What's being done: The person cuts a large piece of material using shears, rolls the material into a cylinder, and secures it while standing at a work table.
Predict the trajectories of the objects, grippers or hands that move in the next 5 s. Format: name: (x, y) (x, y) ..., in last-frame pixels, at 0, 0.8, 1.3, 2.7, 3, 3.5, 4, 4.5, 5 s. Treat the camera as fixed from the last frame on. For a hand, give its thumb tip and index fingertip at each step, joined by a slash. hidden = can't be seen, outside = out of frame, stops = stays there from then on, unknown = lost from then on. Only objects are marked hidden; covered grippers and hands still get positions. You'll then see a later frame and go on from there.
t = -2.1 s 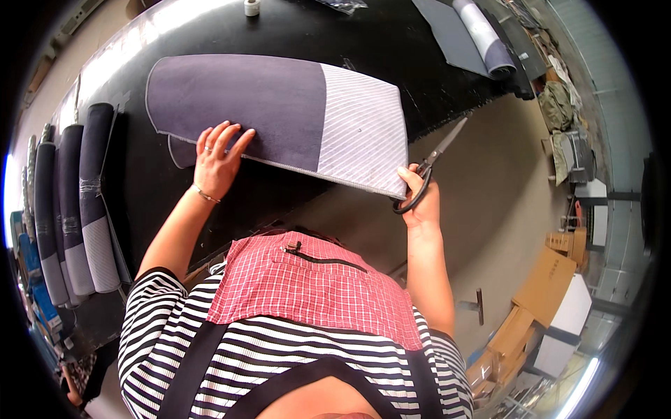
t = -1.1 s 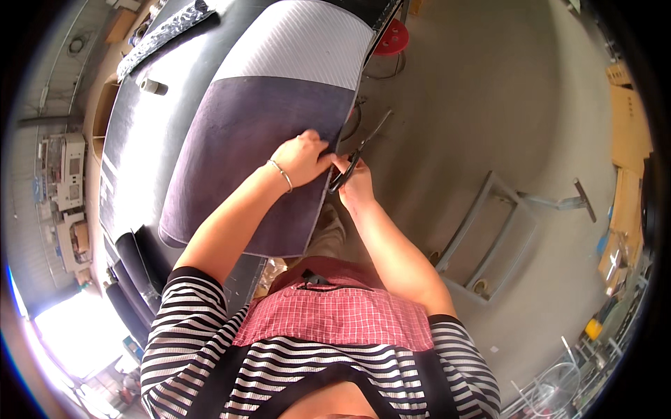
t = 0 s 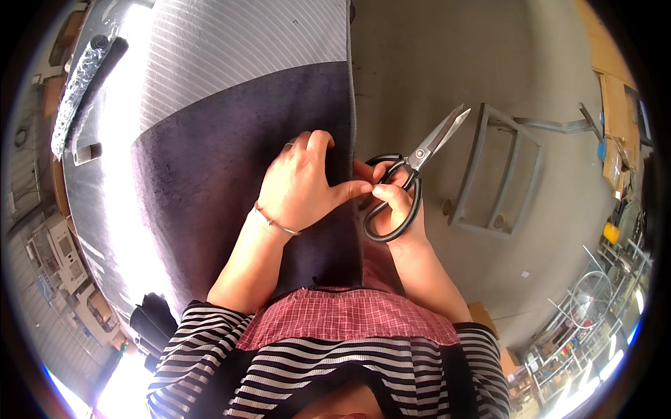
purple and gray striped mat: (246, 131) (251, 132) (252, 123) (251, 114) stops
black-handled shears: (415, 162) (377, 199) (364, 198) (361, 186) (360, 184) (358, 183) (355, 183) (353, 180) (354, 175)
left hand: (358, 187)/(326, 144) (347, 174)/(343, 162) (346, 177)/(342, 165) stops
right hand: (378, 189)/(376, 175) (343, 226)/(370, 218) (332, 230)/(368, 214) (324, 222)/(368, 203) (323, 224)/(367, 204) (323, 220)/(366, 211) (322, 221)/(363, 211) (326, 216)/(361, 207) (330, 206)/(363, 203)

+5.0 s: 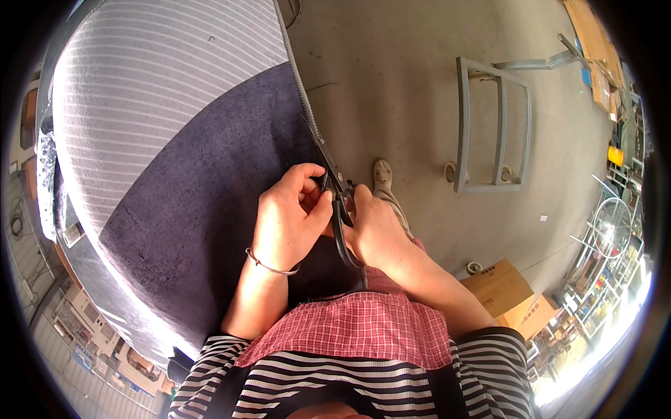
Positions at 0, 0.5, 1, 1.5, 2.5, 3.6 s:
black-handled shears: (338, 183) (336, 170) (338, 188) (336, 179) (334, 172) (351, 132)
left hand: (328, 195)/(322, 175) (323, 197)/(315, 152) (324, 198)/(316, 152) (327, 201)/(322, 153) (323, 209)/(318, 149) (321, 202)/(292, 144)
right hand: (320, 227)/(357, 210) (323, 218)/(359, 201) (316, 232)/(342, 211) (310, 216)/(337, 207) (310, 208)/(349, 206) (317, 171)/(322, 168)

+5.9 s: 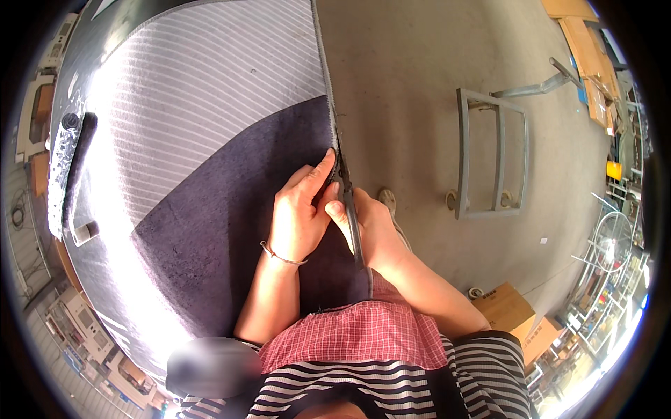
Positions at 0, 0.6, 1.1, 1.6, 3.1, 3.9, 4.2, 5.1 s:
black-handled shears: (345, 178) (348, 173) (350, 170) (351, 157) (349, 138) (346, 152) (347, 144) (354, 115)
left hand: (330, 187)/(333, 154) (332, 188)/(332, 153) (332, 192)/(335, 154) (335, 193)/(335, 157) (331, 190)/(336, 158) (327, 196)/(325, 149) (332, 197)/(333, 151) (312, 159)/(301, 132)
right hand: (324, 204)/(348, 213) (330, 191)/(343, 204) (327, 191)/(345, 195) (337, 178)/(337, 189) (332, 157)/(336, 176) (321, 175)/(335, 178) (324, 162)/(335, 176) (312, 153)/(326, 145)

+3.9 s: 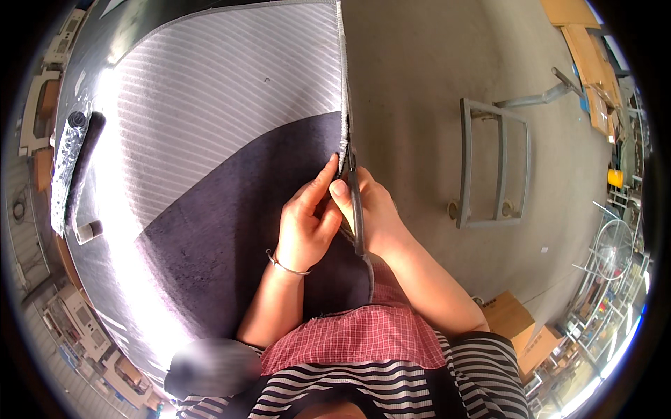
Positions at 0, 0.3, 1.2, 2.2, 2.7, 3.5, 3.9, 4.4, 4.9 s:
purple and gray striped mat: (244, 173) (244, 174) (240, 185) (238, 181) (239, 182) (236, 185) (220, 205) (239, 234) (250, 218)
black-handled shears: (352, 162) (354, 155) (362, 127) (366, 154) (385, 142) (395, 76) (367, 95) (337, 128) (384, 174)
left hand: (333, 205)/(332, 159) (338, 206)/(340, 161) (321, 169)/(311, 142) (331, 149)/(326, 124) (337, 151)/(332, 125) (333, 157)/(326, 120) (283, 144)/(246, 69) (269, 158)/(271, 124) (251, 131)/(241, 116)
right hand: (329, 184)/(341, 187) (332, 172)/(341, 185) (321, 163)/(334, 155) (331, 192)/(353, 182) (357, 178)/(368, 174) (350, 100)/(369, 98) (327, 128)/(344, 113) (317, 159)/(328, 134) (355, 221)/(397, 179)

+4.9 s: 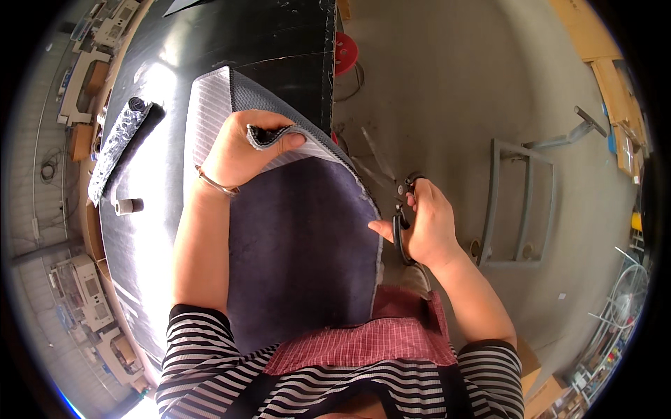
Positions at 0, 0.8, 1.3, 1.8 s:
black-handled shears: (399, 192) (384, 187) (385, 185) (385, 182)
left hand: (300, 144)/(294, 131) (310, 129)/(301, 126) stops
right hand: (372, 228)/(410, 197) (365, 215)/(403, 188) (363, 213)/(403, 189) (363, 208)/(403, 186)

